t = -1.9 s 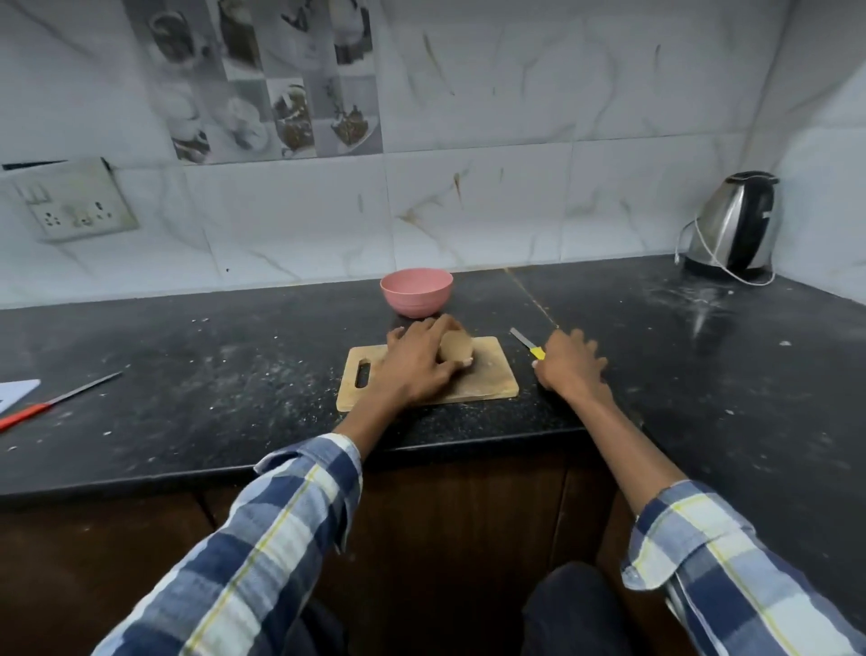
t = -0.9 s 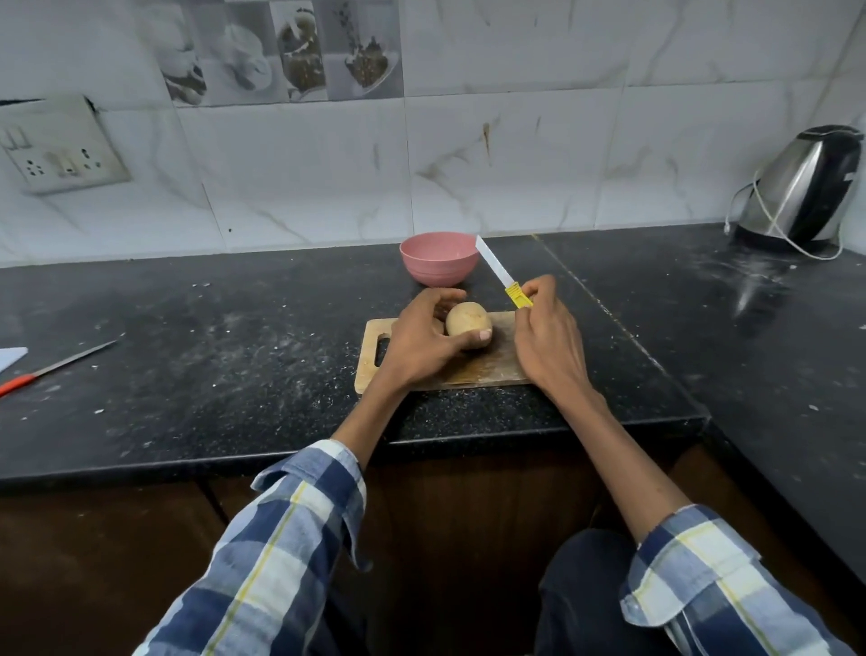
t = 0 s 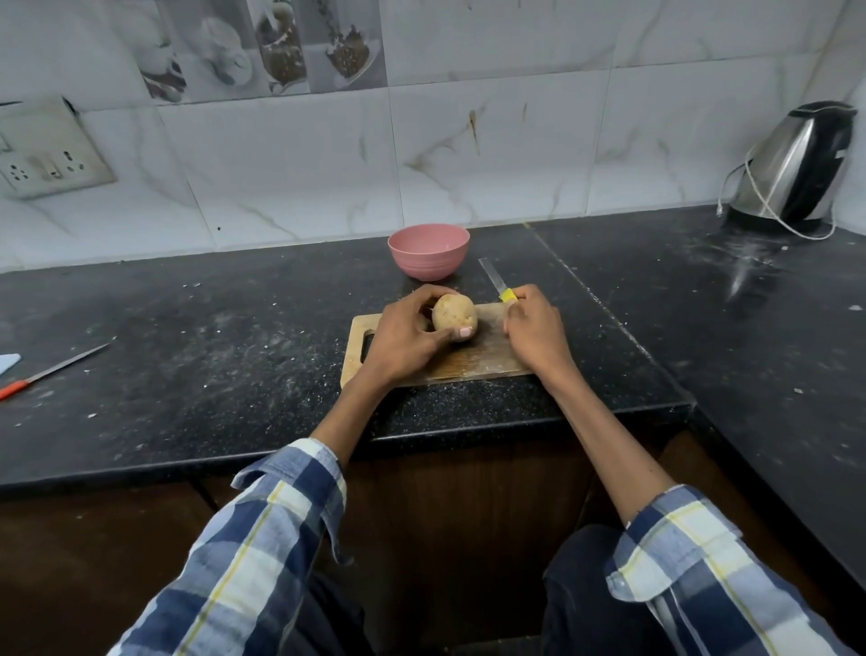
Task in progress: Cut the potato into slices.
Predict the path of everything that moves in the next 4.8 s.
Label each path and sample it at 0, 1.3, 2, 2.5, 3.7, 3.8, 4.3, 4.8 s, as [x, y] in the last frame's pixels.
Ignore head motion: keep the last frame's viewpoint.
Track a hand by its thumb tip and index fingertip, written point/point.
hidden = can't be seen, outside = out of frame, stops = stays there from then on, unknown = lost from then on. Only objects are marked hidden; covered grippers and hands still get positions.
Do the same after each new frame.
potato: [453, 315] [440, 310] stops
yellow-handled knife: [509, 296] [468, 314] [468, 322] [474, 337] [475, 342] [475, 341] [473, 345] [477, 313]
left hand: [472, 334]/[455, 301] [451, 316]/[436, 294] [450, 315]/[436, 294] [452, 318]/[438, 296] [453, 317]/[435, 295] [454, 316]/[434, 295] [448, 313]/[432, 297] [453, 316]/[439, 295]
right hand: [515, 307]/[506, 306] [471, 318]/[471, 303] [468, 325]/[469, 306] [474, 340]/[473, 313] [476, 348]/[477, 330] [479, 348]/[480, 330] [475, 343]/[477, 339] [477, 316]/[485, 304]

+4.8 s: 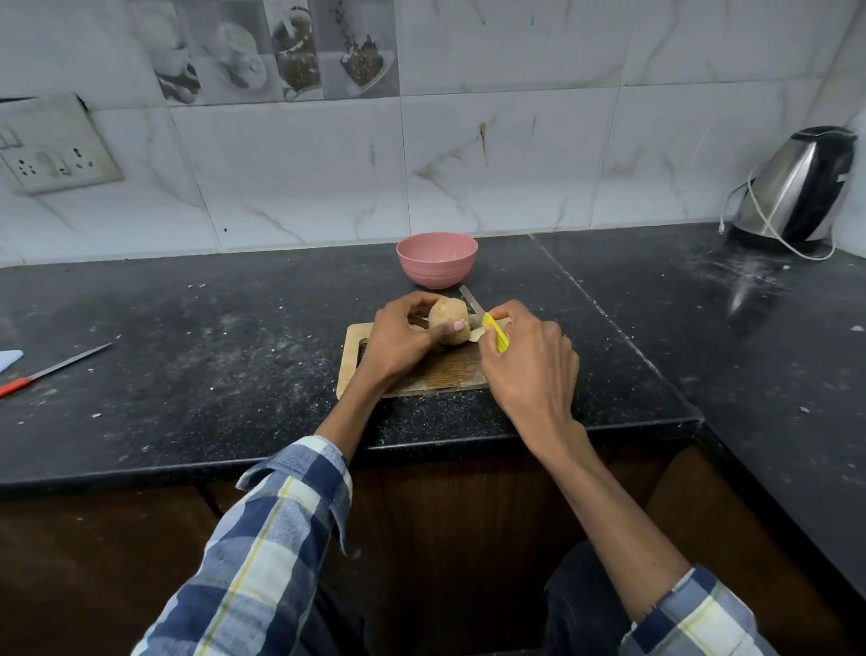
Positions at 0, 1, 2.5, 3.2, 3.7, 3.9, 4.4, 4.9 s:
yellow-handled knife: [490, 323] [478, 317] [470, 327] [472, 343] [468, 352] [476, 361] [492, 346] [476, 322]
right hand: [489, 326]/[496, 314] [477, 320]/[481, 309] [469, 331]/[471, 318] [474, 348]/[475, 327] [470, 355]/[473, 340] [475, 368]/[478, 350] [491, 352]/[495, 341] [476, 328]/[482, 314]

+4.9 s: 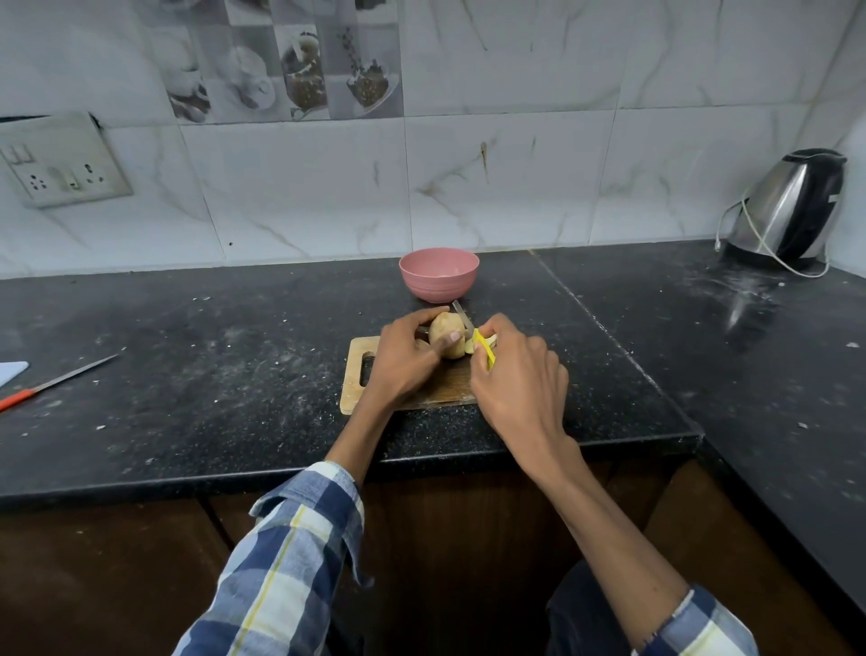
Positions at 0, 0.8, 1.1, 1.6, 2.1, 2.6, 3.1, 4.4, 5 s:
yellow-handled knife: [479, 337] [475, 342] [471, 341] [473, 354] [474, 361] [474, 366] [479, 383] [488, 332] [478, 332]
right hand: [478, 342]/[484, 329] [475, 347]/[480, 331] [470, 345]/[474, 331] [474, 358]/[477, 339] [475, 363]/[476, 342] [475, 369]/[478, 348] [477, 387]/[480, 367] [489, 337]/[493, 328] [478, 336]/[484, 323]

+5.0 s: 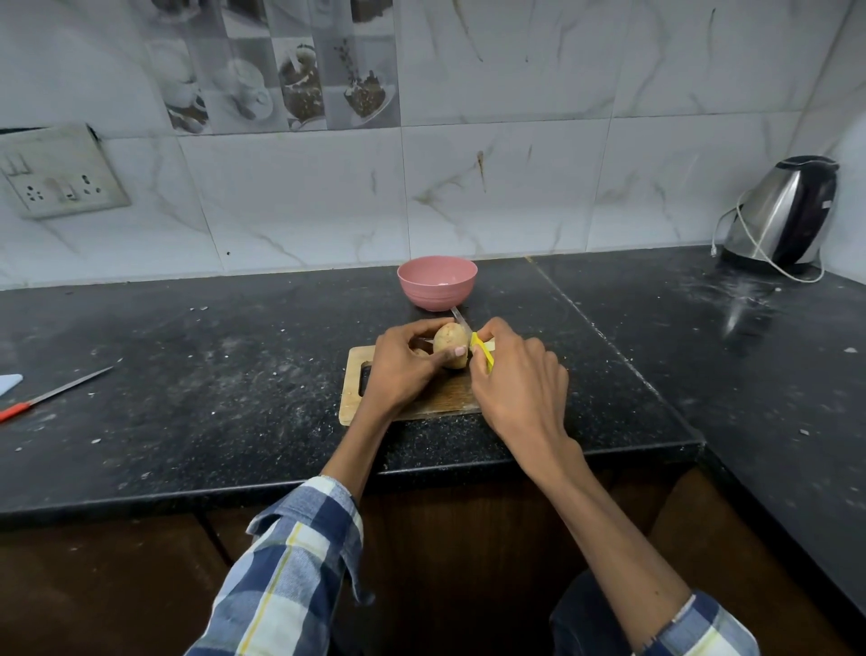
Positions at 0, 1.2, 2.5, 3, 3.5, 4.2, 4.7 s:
yellow-handled knife: [478, 341] [469, 347] [469, 363] [466, 360] [464, 368] [481, 392] [499, 399]
right hand: [477, 345]/[483, 332] [469, 350]/[475, 333] [470, 367]/[473, 349] [471, 363]/[474, 348] [472, 377]/[470, 348] [482, 398]/[484, 379] [503, 404]/[503, 384]

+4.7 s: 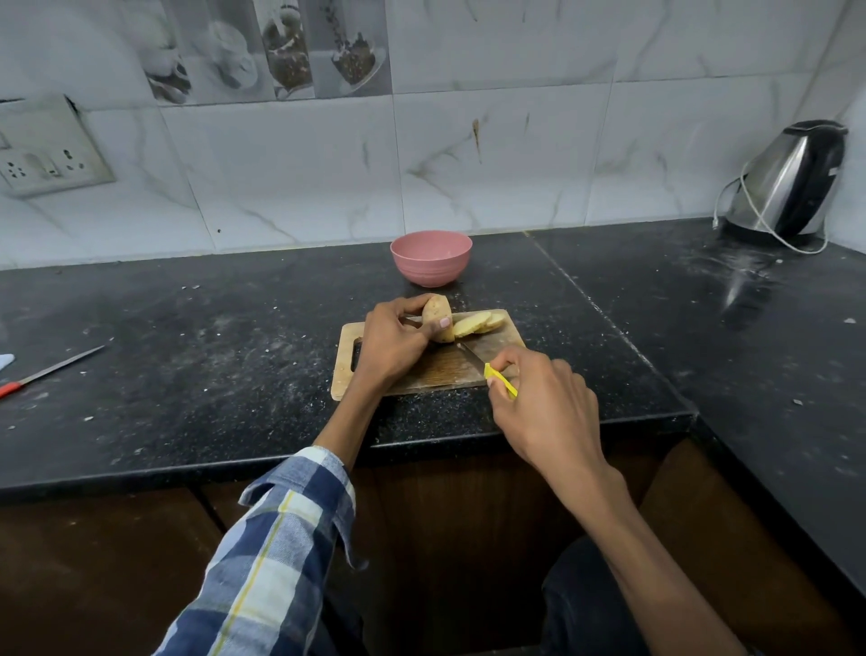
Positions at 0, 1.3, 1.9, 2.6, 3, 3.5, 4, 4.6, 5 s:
yellow-handled knife: [491, 372] [464, 320] [455, 320] [453, 330] [452, 337] [453, 342] [455, 353] [462, 356] [466, 348]
left hand: [447, 320]/[435, 299] [442, 321]/[435, 297] [440, 325]/[434, 303] [438, 324]/[435, 302] [437, 324]/[433, 303] [440, 324]/[433, 303] [434, 321]/[427, 302] stops
right hand: [495, 377]/[495, 357] [462, 327]/[468, 310] [458, 323]/[461, 309] [455, 331]/[456, 315] [454, 340]/[455, 324] [454, 347]/[455, 328] [453, 358]/[457, 346] [460, 364]/[465, 349] [466, 354]/[470, 347]

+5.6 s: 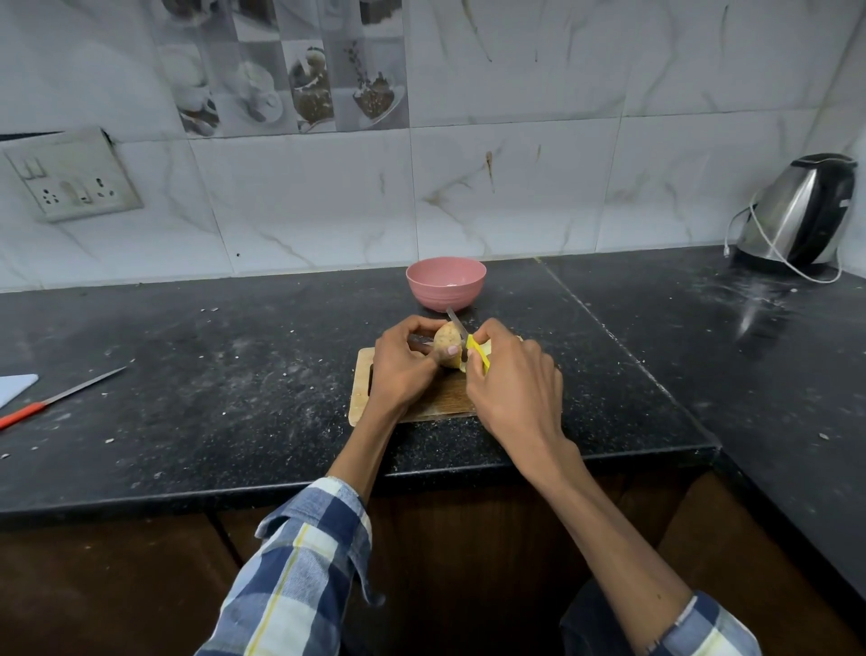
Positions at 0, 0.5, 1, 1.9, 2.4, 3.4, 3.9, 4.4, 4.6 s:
yellow-handled knife: [474, 345] [469, 350] [471, 350] [467, 359] [465, 373] [460, 385] [463, 385] [477, 394] [481, 393]
right hand: [473, 348]/[477, 338] [472, 353]/[474, 339] [473, 354]/[475, 342] [467, 362]/[470, 350] [467, 377]/[470, 356] [461, 397]/[468, 364] [464, 398]/[471, 370] [477, 398]/[481, 380] [484, 396]/[486, 380]

